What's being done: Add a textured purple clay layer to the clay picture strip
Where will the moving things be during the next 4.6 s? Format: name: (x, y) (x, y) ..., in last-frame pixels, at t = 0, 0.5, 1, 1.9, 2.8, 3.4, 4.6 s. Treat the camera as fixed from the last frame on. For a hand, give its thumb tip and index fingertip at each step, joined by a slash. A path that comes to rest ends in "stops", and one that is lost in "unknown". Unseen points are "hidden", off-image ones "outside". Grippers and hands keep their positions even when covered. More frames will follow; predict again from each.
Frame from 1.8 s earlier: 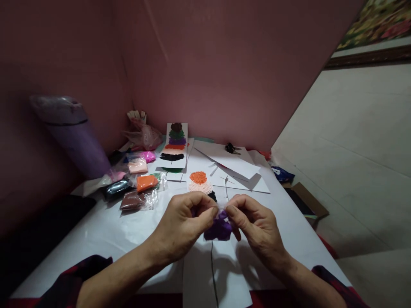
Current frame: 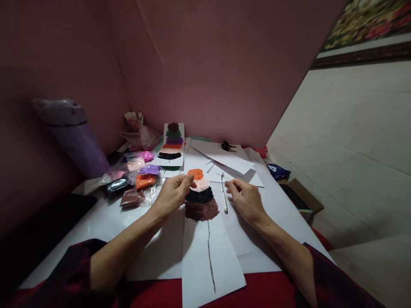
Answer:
piece of purple clay: hidden (198, 187) (202, 192) (201, 188) (204, 192) hidden (213, 206)
left hand: (199, 175)/(195, 187) (201, 181)/(206, 183) (212, 195)/(208, 188) (207, 186)/(209, 185) (211, 191)/(209, 191) (209, 187)/(211, 191) (218, 194)/(213, 212)
right hand: (227, 181)/(228, 191) (222, 187)/(223, 195) (223, 186)/(223, 195) (221, 190)/(220, 198) (220, 200)/(216, 201) (222, 203)/(214, 201) (216, 210)/(211, 199)

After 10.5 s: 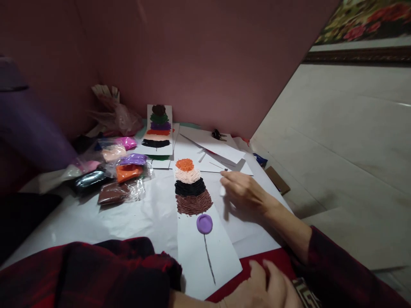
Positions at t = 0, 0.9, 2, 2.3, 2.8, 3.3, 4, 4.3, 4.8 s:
metal fork with patterned handle: (226, 195) (237, 188) (230, 195) (229, 195) (228, 192) (227, 190) (227, 189) (230, 188) (235, 185)
right hand: (226, 187)/(221, 187) (216, 200)/(221, 200) (212, 210)/(213, 211) (213, 209)/(214, 211) (215, 205)/(217, 206) (216, 202)/(218, 202) (217, 198)/(219, 198) (217, 197)/(220, 198) (219, 193)/(225, 195)

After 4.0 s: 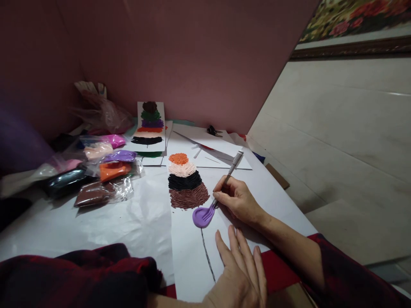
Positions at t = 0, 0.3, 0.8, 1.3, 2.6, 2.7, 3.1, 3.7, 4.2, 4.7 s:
metal fork with patterned handle: (225, 182) (228, 181) (234, 176) (226, 186) (225, 182) (226, 181) (229, 177) (239, 177) (226, 187) (227, 183)
left hand: (257, 272)/(258, 247) (257, 273)/(259, 245) (244, 272)/(258, 244) (224, 266)/(239, 239) (254, 271)/(258, 247) (254, 272)/(259, 247) (254, 270)/(259, 248) (256, 273)/(260, 248) (230, 271)/(239, 241) (233, 268)/(238, 237)
right hand: (214, 193)/(217, 193) (215, 192)/(217, 193) (216, 186)/(223, 188) (206, 199)/(210, 200) (213, 190)/(215, 191) (213, 190)/(215, 190) (214, 187)/(216, 188) (215, 186)/(219, 187) (206, 199)/(207, 201) (209, 195)/(211, 197)

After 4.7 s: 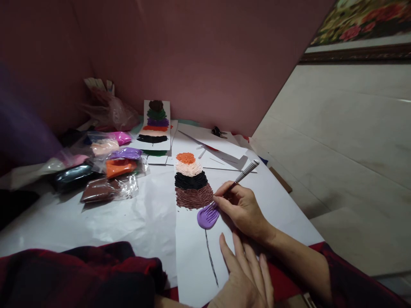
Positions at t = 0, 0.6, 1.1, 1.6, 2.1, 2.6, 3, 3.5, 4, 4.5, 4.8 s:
metal fork with patterned handle: (232, 186) (234, 183) (242, 178) (246, 184) (238, 190) (235, 193) (237, 190) (239, 188) (240, 186) (248, 182) (244, 185)
left hand: (236, 272)/(241, 240) (241, 276)/(252, 248) (240, 277)/(257, 251) (261, 279)/(266, 257) (257, 284)/(268, 260) (246, 287)/(266, 263) (245, 286)/(267, 260) (256, 281)/(266, 257) (259, 281)/(266, 255) (248, 277)/(263, 252) (237, 275)/(247, 245)
right hand: (214, 197)/(216, 199) (218, 191)/(221, 193) (221, 186)/(225, 190) (224, 195)/(228, 197) (216, 205)/(218, 206) (216, 211)/(217, 213) (219, 209)/(222, 212) (224, 205)/(228, 208) (226, 200)/(229, 204) (224, 191)/(230, 195) (223, 194)/(228, 197)

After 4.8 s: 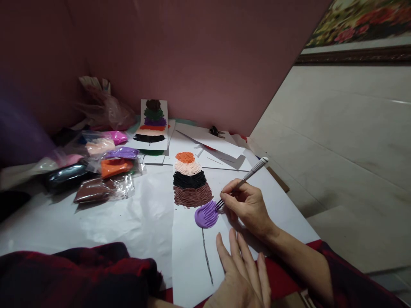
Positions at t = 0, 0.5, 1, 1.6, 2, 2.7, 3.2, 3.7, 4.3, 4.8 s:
metal fork with patterned handle: (241, 184) (241, 182) (247, 178) (241, 182) (236, 181) (267, 179) (255, 181) (248, 183) (262, 181) (172, 184)
left hand: (234, 275)/(244, 244) (242, 276)/(258, 249) (255, 276)/(262, 254) (258, 278)/(263, 254) (257, 278)/(263, 255) (258, 279)/(264, 253) (257, 278)/(262, 253) (259, 276)/(257, 253) (257, 195)/(254, 200) (198, 182)/(192, 186)
right hand: (220, 194)/(225, 197) (222, 193)/(226, 198) (223, 185)/(227, 188) (220, 190)/(224, 193) (217, 190)/(220, 193) (233, 180)/(236, 181) (227, 190)/(231, 191) (221, 193)/(225, 194) (230, 203)/(236, 222) (231, 199)/(225, 209)

